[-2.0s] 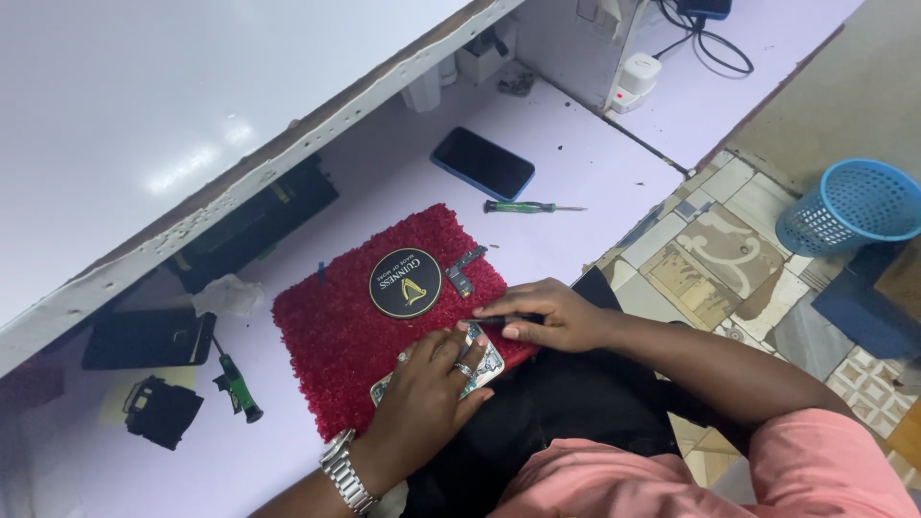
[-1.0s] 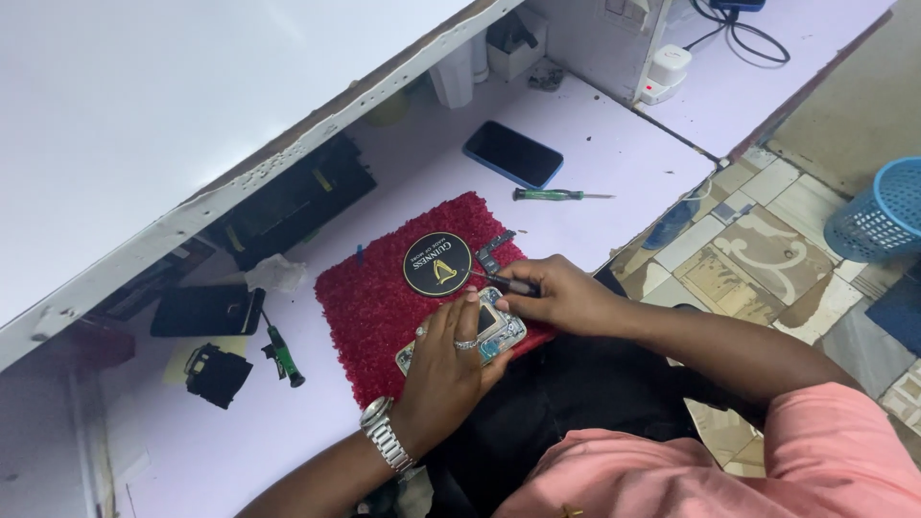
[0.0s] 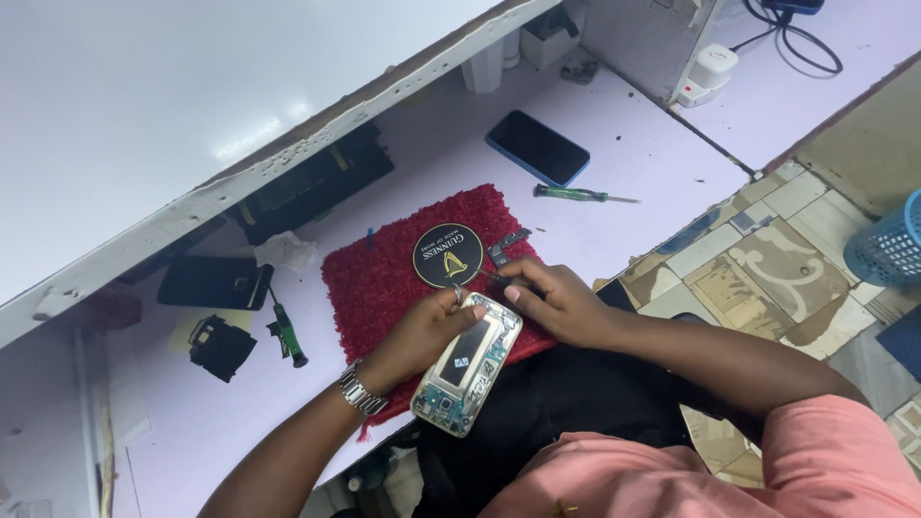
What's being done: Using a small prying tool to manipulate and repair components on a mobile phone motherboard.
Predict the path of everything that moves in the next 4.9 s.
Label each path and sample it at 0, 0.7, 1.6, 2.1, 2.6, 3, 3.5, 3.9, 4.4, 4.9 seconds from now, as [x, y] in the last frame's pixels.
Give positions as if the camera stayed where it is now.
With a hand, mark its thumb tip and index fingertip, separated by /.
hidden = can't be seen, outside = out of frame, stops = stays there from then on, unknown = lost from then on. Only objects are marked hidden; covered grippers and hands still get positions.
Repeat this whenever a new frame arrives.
opened phone with exposed motherboard: [466, 364] [467, 338] [465, 349] stops
black-handled metal prying tool: [515, 283] [514, 291] [505, 295] [508, 298] [505, 293] [505, 291] [506, 289] [504, 287] [513, 267] [483, 287]
left hand: [480, 313]/[485, 314] [484, 299]/[478, 297] [477, 309]/[484, 283] [475, 308]/[484, 285] [477, 314]/[483, 288] [479, 312]/[486, 284] [475, 318]/[484, 293] [484, 316]/[478, 314] [474, 322]/[483, 303] [478, 319]/[475, 312]
right hand: [510, 287]/[498, 278] [520, 297]/[493, 279] [503, 297]/[478, 292] [516, 301]/[487, 291] [510, 298]/[483, 290] [508, 295]/[481, 289] [504, 289]/[481, 288] [515, 288]/[485, 287] [518, 272]/[501, 265] [476, 289]/[472, 286]

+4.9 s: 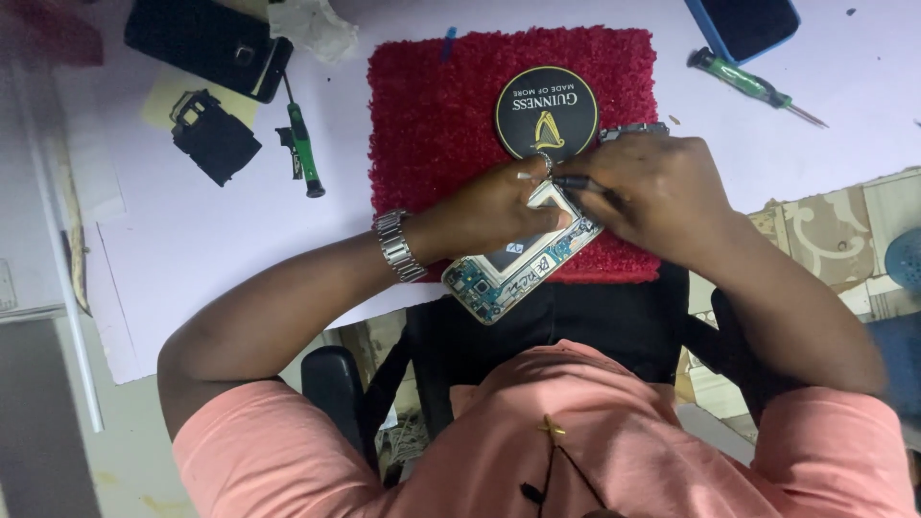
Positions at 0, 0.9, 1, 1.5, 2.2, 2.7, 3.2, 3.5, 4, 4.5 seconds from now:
opened phone with exposed motherboard: [524, 253] [520, 251] [520, 250] [520, 248] [517, 247] [507, 257] [504, 257] [513, 189] [501, 186] [555, 162]
black-handled metal prying tool: [583, 184] [591, 174] [612, 172] [680, 88] [621, 255] [663, 277] [557, 200] [626, 136] [622, 153] [655, 120]
left hand: [555, 219]/[551, 208] [552, 214]/[545, 208] [550, 217]/[543, 209] [563, 220]/[543, 209] [557, 222]/[559, 190] [546, 241]/[568, 201] [546, 246]/[545, 166] [569, 289]/[585, 272] [587, 210]/[567, 139] [463, 117]/[446, 58]
right hand: [572, 183]/[569, 177] [572, 186]/[570, 178] [580, 184]/[579, 179] [617, 114]/[654, 110] [586, 266]/[580, 249] [671, 256]/[655, 244] [552, 216]/[544, 191] [584, 151]/[577, 160] [582, 175]/[571, 164] [619, 147]/[611, 150]

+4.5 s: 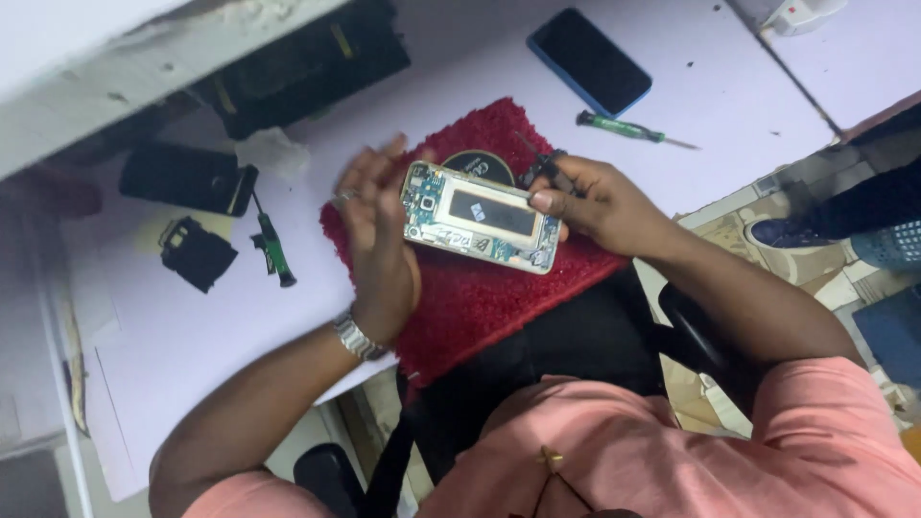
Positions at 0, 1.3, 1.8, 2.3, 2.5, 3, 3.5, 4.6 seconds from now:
opened phone with exposed motherboard: [482, 217] [465, 285] stops
black-handled metal prying tool: [551, 170] [558, 245] [561, 247] [558, 248] [554, 245] [554, 241] [558, 245] [550, 241]
left hand: [388, 197]/[371, 156] [536, 309]/[497, 245] [535, 315]/[501, 242] [535, 320]/[502, 243] [536, 321]/[502, 246] stops
right hand: [528, 196]/[525, 199] [570, 256]/[548, 242] [592, 245]/[548, 238] [590, 256]/[543, 241] [566, 246]/[534, 242] [567, 253]/[536, 238] [590, 252]/[548, 239] [573, 247]/[535, 236]

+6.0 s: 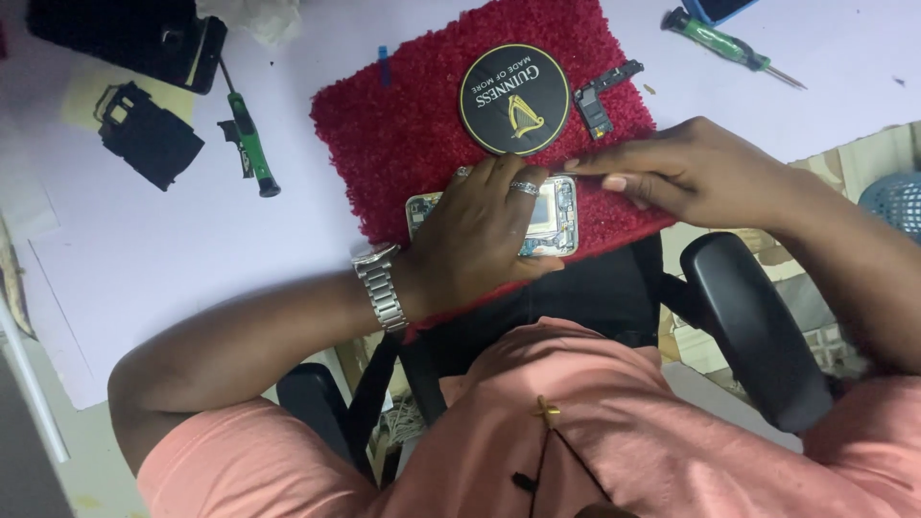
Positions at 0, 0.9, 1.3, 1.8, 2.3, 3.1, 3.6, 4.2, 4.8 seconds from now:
opened phone with exposed motherboard: [492, 222] [491, 227] [491, 223] [488, 226] [489, 227] [510, 204] [485, 169] stops
black-handled metal prying tool: [600, 178] [574, 188] [611, 172] [555, 219] [595, 182] [618, 167] [623, 175] [589, 204] [577, 207]
left hand: [565, 269]/[541, 182] [559, 273]/[539, 152] [559, 275]/[530, 139] [558, 276]/[526, 136] [558, 278]/[528, 139] [587, 261]/[557, 150] [506, 195]/[530, 100] [505, 170]/[528, 130] [502, 168]/[521, 129]
right hand: [609, 191]/[571, 171] [600, 188]/[557, 186] [582, 184]/[580, 175] [576, 185]/[574, 195] [576, 187]/[570, 180] [567, 191]/[565, 184] [564, 199]/[574, 187] [607, 219]/[576, 184] [585, 225]/[565, 180]

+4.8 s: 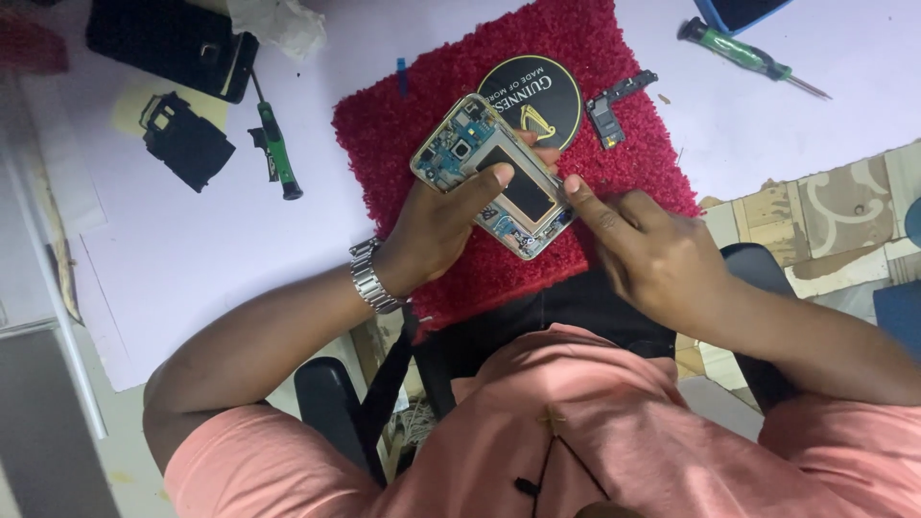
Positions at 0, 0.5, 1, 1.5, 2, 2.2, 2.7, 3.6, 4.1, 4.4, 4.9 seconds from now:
black-handled metal prying tool: [587, 211] [584, 206] [587, 193] [588, 205] [580, 198] [579, 197] [584, 192] [570, 153] [587, 145] [671, 168] [622, 118]
right hand: [595, 230]/[574, 184] [600, 215]/[568, 183] [593, 206]/[574, 171] [606, 217]/[571, 184] [595, 207]/[562, 179] [596, 206]/[561, 173] [584, 206]/[564, 173] [552, 162]/[557, 157] [560, 165]/[564, 172] [636, 203]/[643, 220] [620, 146]/[641, 82]

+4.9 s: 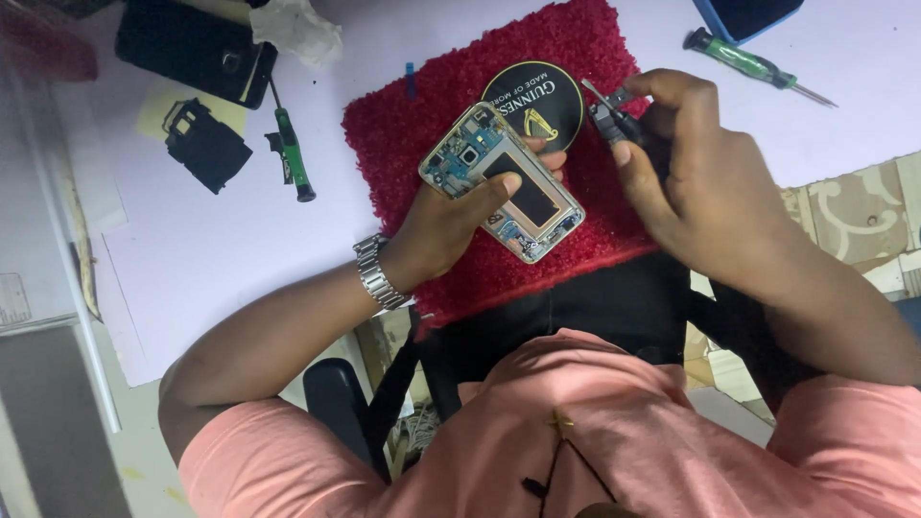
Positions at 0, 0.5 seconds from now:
black-handled metal prying tool: [625, 122] [578, 198]
right hand: [623, 149]/[643, 87] [593, 213]/[567, 180]

